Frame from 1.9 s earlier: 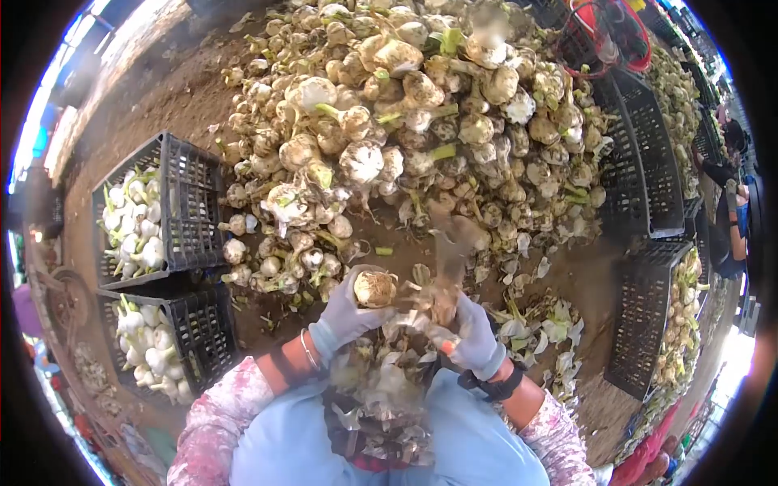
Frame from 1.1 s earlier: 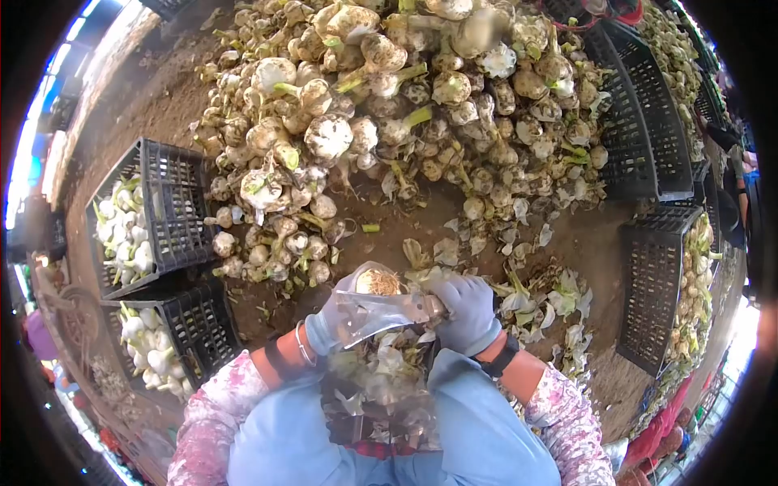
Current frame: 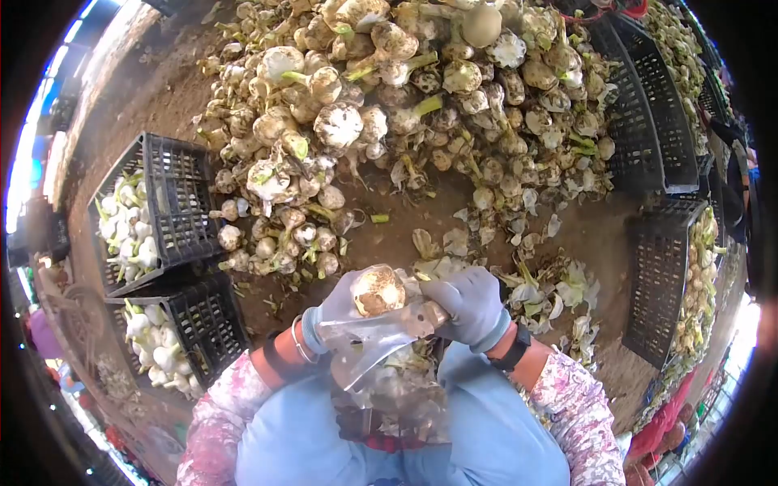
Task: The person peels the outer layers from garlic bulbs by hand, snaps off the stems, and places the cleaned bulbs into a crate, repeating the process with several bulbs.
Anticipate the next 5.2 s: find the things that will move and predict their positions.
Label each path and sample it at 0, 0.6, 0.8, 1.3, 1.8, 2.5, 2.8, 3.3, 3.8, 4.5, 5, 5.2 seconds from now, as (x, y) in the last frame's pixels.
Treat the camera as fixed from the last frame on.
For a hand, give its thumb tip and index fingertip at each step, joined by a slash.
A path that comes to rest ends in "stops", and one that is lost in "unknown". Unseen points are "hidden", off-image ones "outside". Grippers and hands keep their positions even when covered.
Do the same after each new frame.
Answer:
wide-bladed knife with wooden handle: (387, 333) (409, 302) (390, 337) (461, 233) (419, 270) (479, 245) (481, 242) (486, 230) (441, 270) (509, 250) (474, 260) (457, 281)
dirty garlic bulb with pale stem: (378, 292) (376, 303) (379, 300) (419, 309) (397, 307) (304, 216) stops
garlic bulb with greenish stem: hidden hidden hidden hidden hidden hidden hidden (419, 184) (437, 242) (413, 287) (423, 296) (410, 310)
left hand: (395, 325)/(408, 291) (382, 346)/(411, 295) (379, 355)/(407, 299) (426, 331)/(418, 256) (403, 294)/(404, 296) (387, 159)/(370, 161) (399, 168)/(383, 161) (424, 199)/(410, 165) (443, 275)/(435, 231) (431, 340)/(441, 285) (427, 280)/(432, 266) (416, 286)/(419, 280)
right hand: (424, 315)/(425, 290) (441, 296)/(446, 273) (429, 309)/(428, 288) (444, 281)/(420, 275) (440, 292)/(445, 270) (468, 286)/(473, 272) (470, 283)/(473, 270) (469, 279)/(472, 268) (475, 288)/(478, 259) (507, 278)/(515, 269) (444, 293)/(446, 275) (463, 303)/(466, 279)

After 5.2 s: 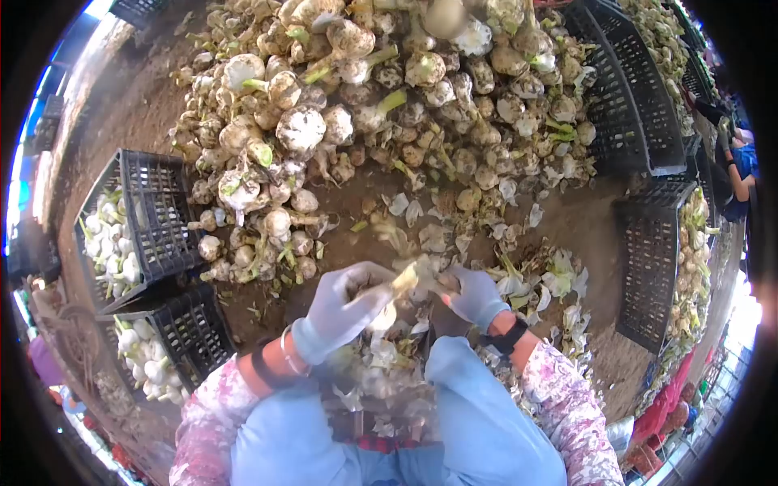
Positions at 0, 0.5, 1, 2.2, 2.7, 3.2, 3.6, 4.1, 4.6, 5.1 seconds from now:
wide-bladed knife with wooden handle: (433, 279) (467, 236) (468, 233) (432, 30) (388, 39) stops
garlic bulb with greenish stem: (382, 312) (381, 271) (381, 236) stops
small garlic bulb with long stem: hidden hidden hidden (368, 254) (381, 294) (366, 277) (365, 282) (362, 271) (360, 294) (347, 274)
left hand: (384, 288)/(389, 281) (396, 202)/(413, 184) (396, 195)/(395, 164) (385, 273)/(378, 239) (396, 306)/(379, 246) (385, 300)/(365, 246) (384, 308)/(373, 257) (383, 297)/(357, 245) (354, 313)/(375, 269) (330, 283)/(350, 235)
right hand: (441, 301)/(443, 276) (459, 269)/(469, 251) (454, 269)/(458, 255) (475, 87)/(497, 44) (418, 269)/(380, 270) (396, 268)/(389, 255) (384, 286)/(380, 273) (395, 288)/(394, 269) (414, 286)/(396, 266) (443, 261)/(429, 246)

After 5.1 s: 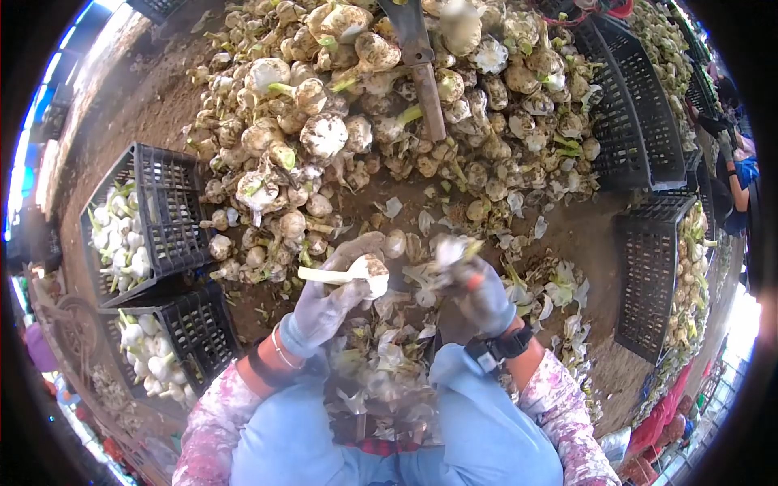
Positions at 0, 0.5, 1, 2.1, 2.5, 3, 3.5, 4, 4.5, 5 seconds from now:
garlic bulb with greenish stem: (394, 243) (394, 243) (394, 243) (394, 243) (394, 243) (394, 243) (394, 243) (377, 245) (366, 283) (365, 290)
small garlic bulb with long stem: (370, 276) (377, 287) (381, 287) (343, 276) (342, 277) (343, 277) (175, 238) hidden hidden hidden
left hand: (356, 283)/(372, 239) (366, 287)/(383, 244) (366, 281)/(383, 246) (328, 255)/(344, 246) (331, 258)/(346, 242) (355, 272)/(344, 237) (155, 231)/(159, 220) (359, 273)/(345, 236) (380, 300)/(367, 247) (385, 306)/(367, 250)
right hand: (457, 267)/(443, 253) (408, 276)/(401, 268) (403, 291)/(409, 266) (383, 289)/(383, 262) (379, 286)/(367, 273) (359, 296)/(359, 263) (410, 275)/(408, 250) (386, 255)/(392, 231) (378, 265)/(372, 267) (379, 273)/(372, 270)

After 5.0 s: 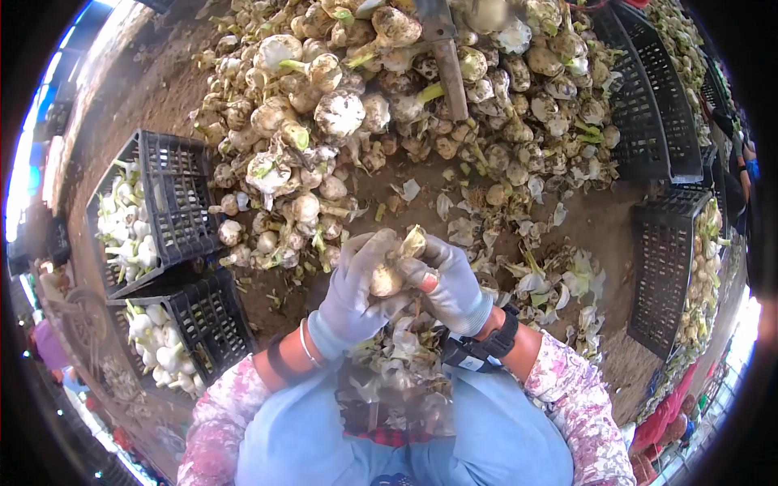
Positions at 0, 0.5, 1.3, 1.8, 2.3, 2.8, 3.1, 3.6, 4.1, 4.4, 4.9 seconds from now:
garlic bulb with greenish stem: (385, 278) (379, 275) (392, 273) (394, 277) (400, 260) (388, 282) (390, 270) (407, 292) (375, 272) (418, 263) (415, 272)
left hand: (406, 295)/(388, 235) (399, 295)/(373, 228) (414, 289)/(391, 230) (400, 287)/(408, 240) (406, 284)/(394, 229) (393, 312)/(403, 252) (408, 288)/(397, 241) (415, 328)/(420, 259) (376, 304)/(373, 234) (408, 293)/(406, 237) (385, 271)/(382, 261)
right hand: (401, 260)/(393, 257) (408, 264)/(400, 252) (414, 272)/(414, 258) (425, 264)/(430, 244) (422, 266)/(423, 253) (479, 250)/(473, 238) (420, 287)/(422, 256) (494, 256)/(472, 254) (470, 275)/(465, 244) (431, 290)/(404, 254) (413, 305)/(423, 252)

